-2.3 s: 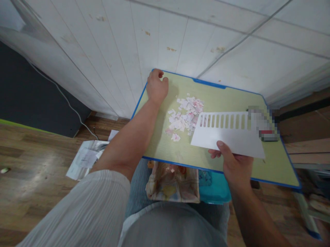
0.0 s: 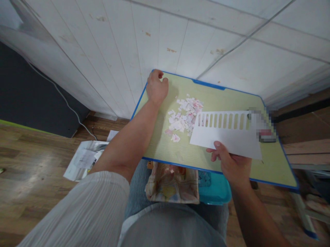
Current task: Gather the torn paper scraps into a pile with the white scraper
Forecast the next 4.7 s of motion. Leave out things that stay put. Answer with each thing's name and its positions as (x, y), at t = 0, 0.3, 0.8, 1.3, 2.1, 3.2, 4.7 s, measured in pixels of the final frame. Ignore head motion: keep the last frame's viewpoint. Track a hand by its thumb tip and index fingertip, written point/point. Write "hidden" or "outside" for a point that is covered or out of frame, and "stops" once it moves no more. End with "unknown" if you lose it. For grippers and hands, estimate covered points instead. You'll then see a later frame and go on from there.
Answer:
white slotted plastic scraper: (225, 134) (236, 135) (222, 141) (232, 133) (214, 140) (212, 145) (191, 137)
right hand: (213, 141)/(216, 150) (221, 141)/(224, 152) (211, 148)/(213, 162) (217, 139)/(220, 150) (205, 148)/(209, 157) (205, 158)/(202, 158) (195, 142)/(191, 147)

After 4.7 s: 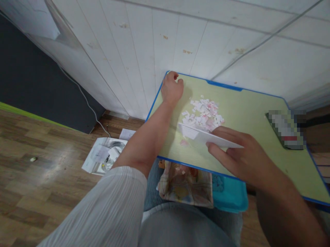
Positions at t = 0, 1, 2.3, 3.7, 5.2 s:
white slotted plastic scraper: (208, 137) (216, 167) (263, 128) (254, 131) (248, 122)
right hand: (212, 143)/(208, 148) (219, 168)/(206, 161) (249, 138)/(251, 148) (241, 141)/(245, 155) (232, 131)/(230, 140)

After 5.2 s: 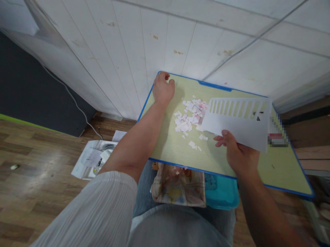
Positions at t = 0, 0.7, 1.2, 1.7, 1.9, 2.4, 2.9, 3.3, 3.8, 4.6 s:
white slotted plastic scraper: (236, 121) (234, 125) (244, 137) (264, 132) (251, 124) (262, 142) (258, 139) (242, 132) (237, 137) (239, 138)
pile of torn paper scraps: (192, 117) (190, 118) (192, 118) (196, 116) (194, 116) (196, 118) (197, 120) (198, 125) (196, 124) (197, 127)
left hand: (172, 77)/(170, 76) (172, 77)/(170, 77) (172, 77)/(170, 77) (172, 77)/(169, 77) (172, 76)/(168, 77) (172, 76)/(168, 77) (167, 83)/(165, 81) (156, 119)/(157, 113) (159, 116)/(156, 108) (159, 116)/(156, 109)
right hand: (222, 131)/(220, 140) (223, 134)/(221, 145) (231, 146)/(231, 160) (245, 138)/(248, 145) (236, 133)/(235, 141) (250, 150)/(250, 157) (244, 144)/(239, 143) (230, 140)/(224, 141) (228, 145)/(224, 144) (231, 145)/(227, 142)

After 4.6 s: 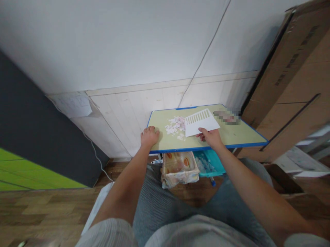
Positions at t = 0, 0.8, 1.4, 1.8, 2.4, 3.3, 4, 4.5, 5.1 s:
white slotted plastic scraper: (201, 123) (207, 123) (201, 124) (204, 124) (203, 122) (205, 123) (202, 122) (197, 122) (193, 123)
pile of torn paper scraps: (177, 126) (177, 125) (175, 127) (175, 127) (175, 126) (175, 126) (174, 127) (172, 127) (168, 128)
right hand: (197, 128)/(199, 129) (203, 128)/(205, 130) (196, 128)/(198, 130) (200, 130)/(202, 131) (199, 128)/(201, 128) (202, 129)/(203, 128) (198, 128)/(199, 130) (192, 128)/(194, 130) (188, 131)/(190, 135)

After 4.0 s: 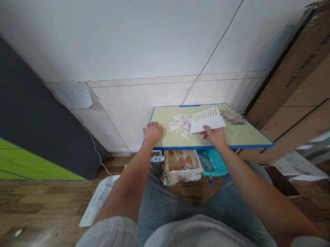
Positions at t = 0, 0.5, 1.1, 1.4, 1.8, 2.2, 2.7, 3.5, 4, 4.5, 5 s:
white slotted plastic scraper: (207, 121) (202, 120) (198, 121) (195, 126) (199, 129) (215, 123) (196, 130) (198, 122) (184, 134) (199, 138) (196, 123)
right hand: (203, 126)/(203, 128) (197, 126)/(199, 129) (193, 129)/(194, 132) (191, 134)/(193, 136) (196, 135)/(197, 137) (207, 129)/(210, 131) (192, 135)/(194, 136) (199, 129)/(199, 130) (189, 134)/(184, 134) (200, 138)/(197, 138) (196, 129)/(199, 132)

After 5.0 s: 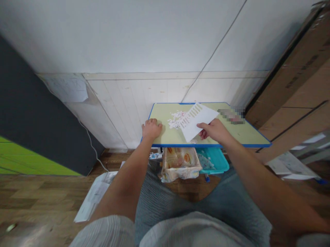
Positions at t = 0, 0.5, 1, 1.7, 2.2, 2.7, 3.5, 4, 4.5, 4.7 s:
white slotted plastic scraper: (196, 121) (213, 138) (214, 137) (226, 141) (219, 139) (223, 135) (230, 128) (217, 134) (220, 124) (216, 125)
left hand: (159, 124)/(157, 122) (159, 124)/(157, 123) (159, 124)/(157, 122) (159, 124)/(157, 122) (160, 124)/(157, 122) (159, 124)/(157, 122) (157, 124)/(155, 123) (161, 105)/(161, 105) (162, 108)/(162, 106) (161, 108)/(160, 106)
right hand: (196, 128)/(199, 130) (211, 141)/(215, 143) (214, 140)/(218, 147) (222, 143)/(229, 153) (219, 142)/(223, 150) unknown

